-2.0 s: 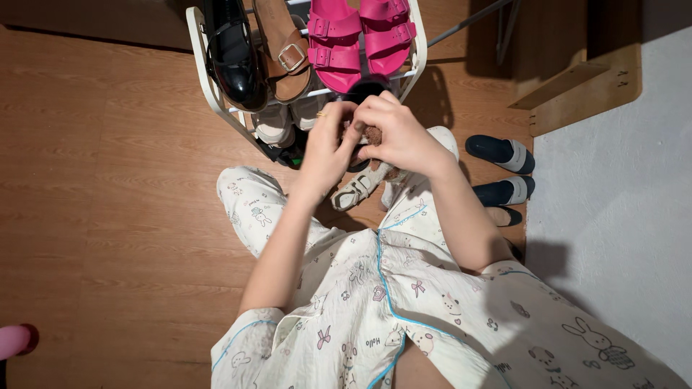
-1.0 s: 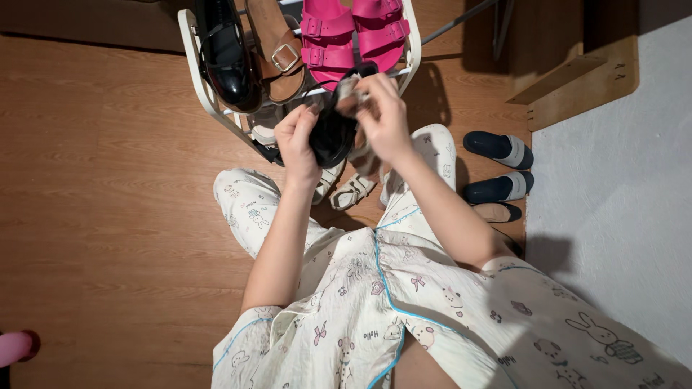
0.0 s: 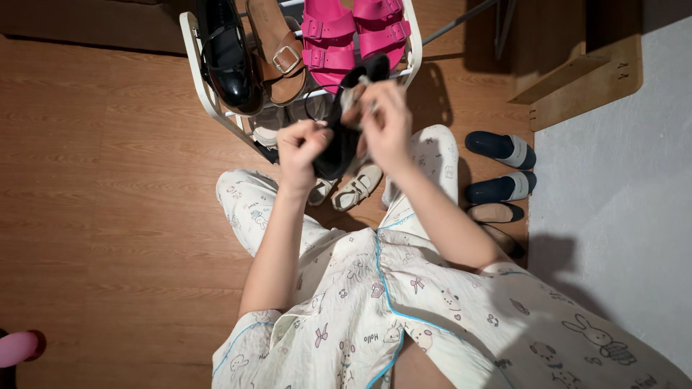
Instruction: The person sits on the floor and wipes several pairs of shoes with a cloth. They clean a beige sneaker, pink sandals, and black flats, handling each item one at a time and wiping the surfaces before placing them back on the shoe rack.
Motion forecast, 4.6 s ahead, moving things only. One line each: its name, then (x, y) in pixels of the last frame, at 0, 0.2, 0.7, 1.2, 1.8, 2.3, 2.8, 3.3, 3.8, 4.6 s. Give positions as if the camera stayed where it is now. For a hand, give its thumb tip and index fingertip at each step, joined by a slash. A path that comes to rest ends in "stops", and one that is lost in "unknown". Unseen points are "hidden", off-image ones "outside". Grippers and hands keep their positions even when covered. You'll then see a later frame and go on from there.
black patent Mary Jane shoe: (344, 124) (356, 109) (359, 96) (346, 95) (331, 122) (318, 137) (310, 126) (299, 137) (298, 144) (317, 87)
beige and brown cloth: (355, 106) (390, 79) (415, 72) (395, 92) (390, 46) (363, 70) (377, 63) (315, 132) (315, 131) (329, 143)
left hand: (326, 134)/(310, 151) (355, 166)/(335, 172) (388, 168)/(373, 162) (323, 105)/(356, 83) (342, 141)/(358, 106) (375, 156)/(356, 115) (318, 159)/(339, 99) (355, 159)/(350, 125) (358, 162)/(356, 146) (249, 127)/(303, 76)
right hand: (366, 106)/(369, 101) (378, 68)/(397, 61) (399, 74)/(416, 63) (381, 87)/(401, 87) (403, 62)/(398, 38) (377, 86)/(356, 66) (387, 80)/(381, 60) (341, 133)/(321, 130) (347, 134)/(322, 126) (349, 147)/(328, 136)

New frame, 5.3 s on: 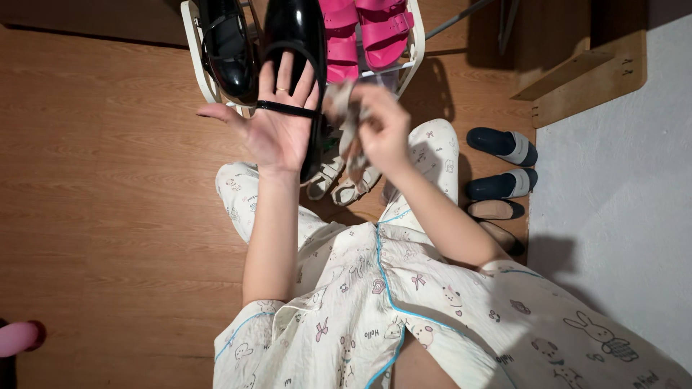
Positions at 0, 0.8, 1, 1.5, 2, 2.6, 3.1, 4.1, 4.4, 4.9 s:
black patent Mary Jane shoe: (294, 81) (338, 106) (344, 107) (337, 113) (321, 129) (327, 109) (320, 111) (346, 105) (339, 115) (310, 104)
beige and brown cloth: (346, 113) (355, 65) (380, 39) (381, 45) (370, 71) (375, 66) (370, 75) (376, 91) (356, 119) (345, 129)
left hand: (209, 114)/(272, 60) (253, 116)/(327, 83) (275, 123)/(327, 83) (361, 145)/(361, 110) (381, 161)/(362, 114) (341, 135)/(344, 95) (333, 118)/(335, 96) (367, 118)/(364, 113) (334, 106)/(346, 104) (318, 110)/(333, 107)
right hand: (365, 119)/(349, 102) (373, 75)/(362, 54) (387, 50)/(383, 28) (395, 65)/(384, 44) (384, 84)/(369, 66) (375, 99)/(376, 90) (361, 105)/(372, 71) (387, 99)/(389, 91) (364, 126)/(359, 116) (359, 130)/(344, 113)

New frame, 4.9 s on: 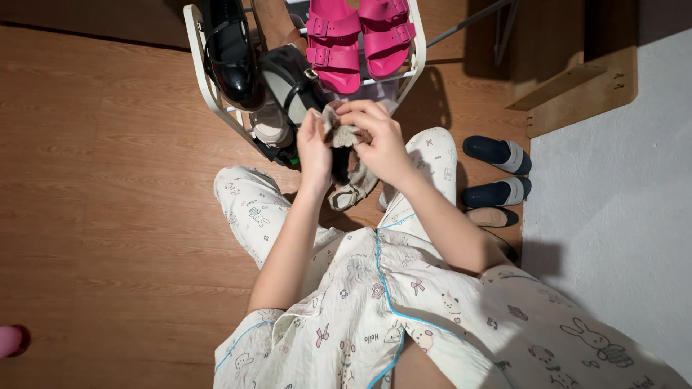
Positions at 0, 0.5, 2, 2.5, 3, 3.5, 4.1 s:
black patent Mary Jane shoe: (309, 110) (336, 113) (360, 128) (332, 130) (344, 138) (325, 145) (328, 155)
beige and brown cloth: (344, 136) (346, 121) (408, 78) (378, 90) (424, 76) (331, 122) (363, 112)
left hand: (318, 117)/(332, 114) (323, 118)/(339, 135) (365, 182)/(354, 167) (364, 103)/(372, 97) (293, 100)/(333, 125) (275, 96)/(303, 127) (329, 146)/(311, 161)
right hand: (358, 137)/(343, 120) (370, 131)/(352, 117) (399, 75)/(415, 71) (367, 92)/(376, 86) (434, 59)/(441, 44) (346, 136)/(341, 118) (374, 125)/(364, 100)

